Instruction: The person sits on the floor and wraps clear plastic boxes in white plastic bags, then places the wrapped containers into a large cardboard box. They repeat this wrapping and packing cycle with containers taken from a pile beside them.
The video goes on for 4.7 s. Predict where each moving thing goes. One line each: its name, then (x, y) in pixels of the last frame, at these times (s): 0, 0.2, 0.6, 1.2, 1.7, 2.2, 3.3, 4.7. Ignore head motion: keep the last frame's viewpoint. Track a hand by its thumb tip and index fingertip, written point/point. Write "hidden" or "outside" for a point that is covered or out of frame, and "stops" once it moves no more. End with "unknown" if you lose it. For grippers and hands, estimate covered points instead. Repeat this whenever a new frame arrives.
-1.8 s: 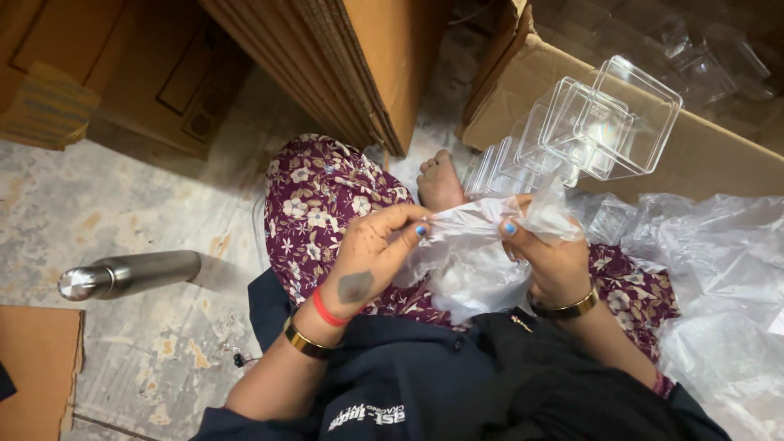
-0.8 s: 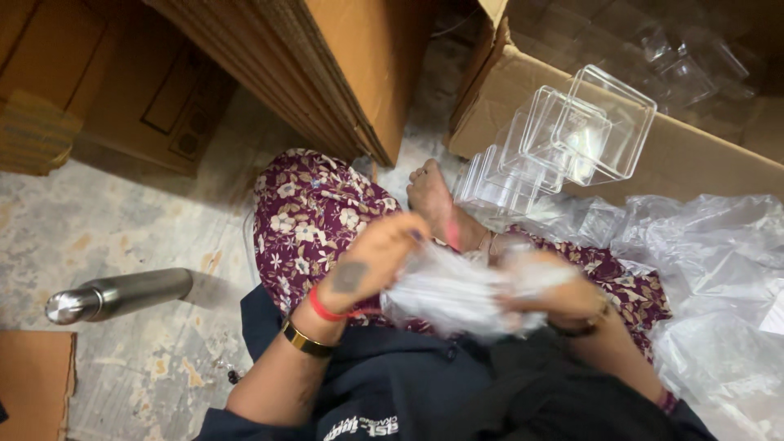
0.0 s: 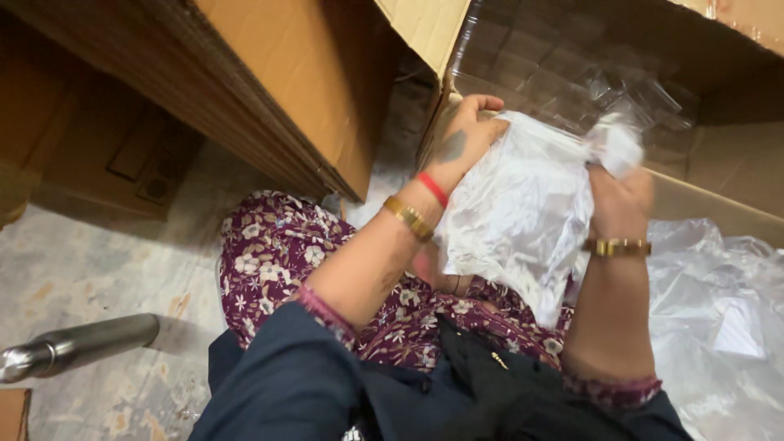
bunch of white plastic bags: (527, 208) (524, 219) (554, 207) (579, 369) outside (336, 310) (298, 352) (304, 372)
clear plastic box: (548, 153) (540, 156) (539, 184) hidden hidden hidden hidden hidden
left hand: (507, 117)/(500, 100) (503, 124)/(512, 112) (483, 146)/(489, 131) (453, 300)/(449, 271) (308, 316)/(302, 294) (305, 360)/(294, 308) (255, 361)/(253, 341) (255, 313)/(266, 316)
right hand: (592, 157)/(602, 139) (585, 167)/(599, 151) (526, 175)/(554, 153) (592, 376)/(637, 326) (680, 408)/(715, 407) (350, 286)/(339, 282) (306, 334)/(312, 308) (329, 362)/(321, 352)

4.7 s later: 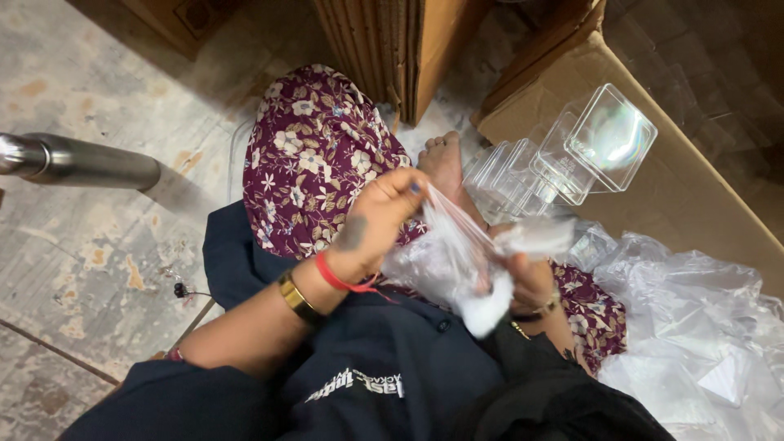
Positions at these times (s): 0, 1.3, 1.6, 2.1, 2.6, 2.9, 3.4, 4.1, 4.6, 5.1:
bunch of white plastic bags: (466, 263) (631, 222) (621, 235) (596, 322) (668, 361) (714, 386) (590, 260) (569, 276) (564, 271) (591, 206)
clear plastic box: (609, 138) (577, 183) (573, 193) hidden hidden hidden hidden hidden hidden hidden
clear plastic box: (570, 159) (570, 159) (570, 159) (570, 159) (570, 159) (570, 159) (570, 159) (570, 159) (570, 159) (574, 178)
left hand: (423, 186)/(434, 193) (563, 141)/(570, 138) (567, 144)/(573, 133) (556, 236)/(565, 215) (489, 244)/(498, 217) (556, 283)/(567, 244) (547, 220)/(547, 218) (567, 246)/(559, 243) (525, 167)/(527, 184) (552, 138)/(547, 125)
right hand: (511, 264)/(483, 250) (656, 183)/(668, 163) (643, 206)/(660, 182) (664, 347)/(656, 308) outside (727, 368)/(730, 355) (611, 246)/(605, 231) (580, 244)/(584, 228) (615, 282)/(597, 254) (627, 178)/(640, 165)

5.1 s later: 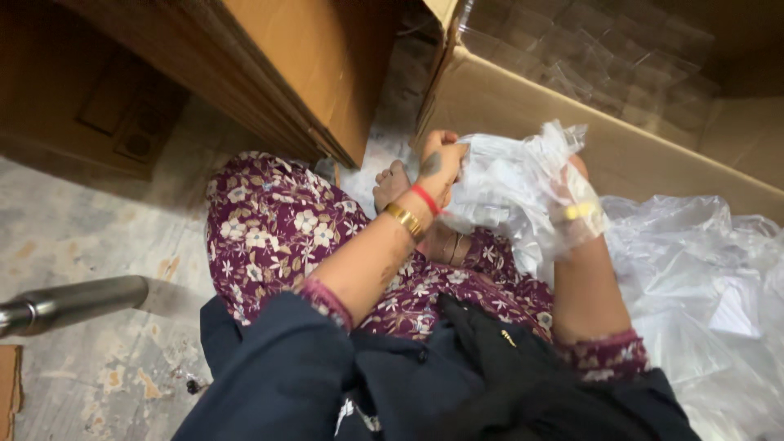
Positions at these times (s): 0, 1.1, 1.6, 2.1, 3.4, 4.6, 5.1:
bunch of white plastic bags: (521, 190) (504, 243) (502, 288) hidden (461, 260) (480, 209) (445, 182)
clear plastic box: (496, 172) (486, 221) (487, 272) hidden hidden hidden hidden
clear plastic box: (445, 203) (445, 203) (445, 203) (445, 203) (445, 203) (457, 166) (429, 130)
left hand: (468, 143)/(461, 133) (447, 181)/(451, 174) (458, 220)/(453, 205) (429, 209)/(454, 183) (431, 231)/(428, 234) (440, 142)/(440, 135) (427, 126)/(434, 115)
right hand: (534, 159)/(546, 142) (511, 211)/(521, 201) (531, 302)/(553, 267) unknown

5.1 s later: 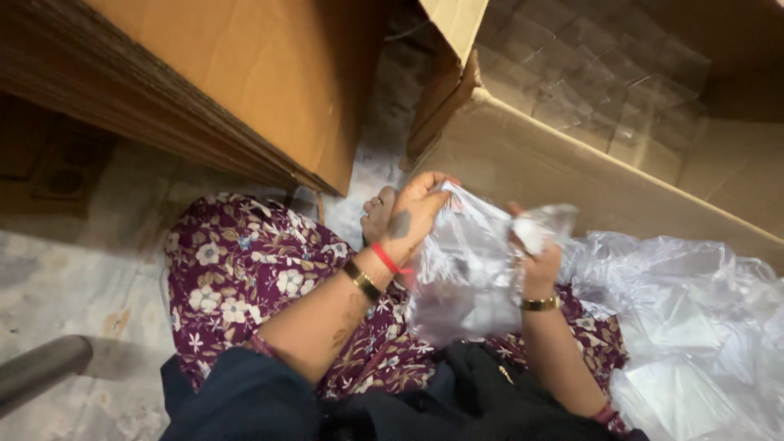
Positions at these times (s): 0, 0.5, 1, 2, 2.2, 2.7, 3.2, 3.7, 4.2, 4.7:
bunch of white plastic bags: (472, 257) (489, 264) (543, 348) (482, 304) (470, 279) (474, 281) (489, 296) (482, 294) (488, 284) (482, 276)
clear plastic box: (469, 238) (469, 238) (469, 238) (469, 238) (469, 238) (469, 238) (469, 238) (469, 238) (464, 231) (459, 224)
left hand: (451, 194)/(458, 182) (439, 201)/(442, 194) (472, 271)/(472, 259) (481, 258)/(482, 242) (463, 217)/(462, 212) (456, 216)/(458, 213) (474, 232)/(467, 233) (474, 233)/(469, 236) (448, 182)/(449, 195) (434, 194)/(432, 186)
right hand: (515, 232)/(517, 214) (505, 234)/(490, 224) (589, 365)/(592, 341) (528, 239)/(504, 233) (510, 227)/(504, 214) (523, 218)/(505, 229) (512, 245)/(514, 234) (520, 241)/(506, 237) (526, 261)/(506, 253) (499, 223)/(494, 219)

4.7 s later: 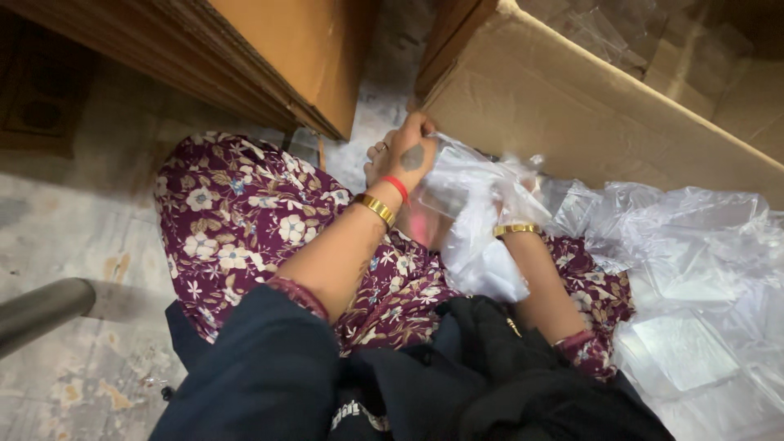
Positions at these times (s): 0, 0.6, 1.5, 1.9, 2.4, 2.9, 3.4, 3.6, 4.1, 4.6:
bunch of white plastic bags: (480, 220) (468, 228) (481, 280) (519, 313) (580, 368) (485, 248) (486, 263) (484, 262) (482, 269) (479, 232)
clear plastic box: (459, 169) (455, 175) (484, 241) hidden hidden hidden hidden hidden hidden hidden
left hand: (435, 135)/(433, 127) (426, 157)/(430, 149) (466, 185)/(468, 169) (438, 139)/(440, 134) (468, 173)/(489, 162) (474, 199)/(472, 192) (476, 206)/(474, 202) (474, 194)/(464, 200) (474, 192)/(469, 198) (441, 134)/(443, 132)
right hand: (500, 166)/(496, 163) (465, 192)/(452, 192) (510, 286)/(522, 260) (772, 398)/outside (598, 332)/(604, 311) (530, 200)/(506, 188) (549, 208)/(520, 195) (513, 210)/(523, 197) (531, 198)/(511, 198) (485, 201)/(475, 196)

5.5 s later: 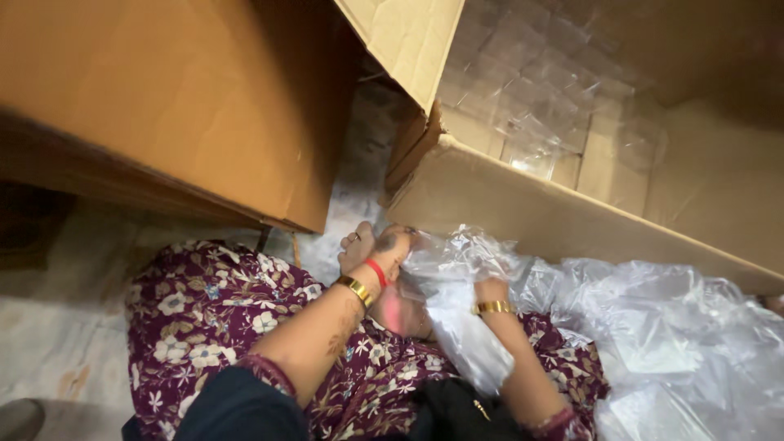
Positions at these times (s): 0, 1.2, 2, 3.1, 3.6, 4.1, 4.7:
bunch of white plastic bags: (459, 294) (447, 344) (409, 325) outside outside (378, 248) (419, 250)
clear plastic box: (439, 260) (440, 305) (433, 309) hidden hidden hidden hidden
left hand: (419, 233)/(424, 235) (412, 261)/(413, 261) (373, 206)/(386, 210) (294, 207)/(310, 220) (368, 257)/(396, 261) (397, 234)/(397, 218) (425, 234)/(418, 228)
right hand: (473, 254)/(472, 243) (442, 306)/(460, 277) (441, 323)/(427, 291) outside outside (445, 189)/(458, 154) (457, 78)/(474, 23)

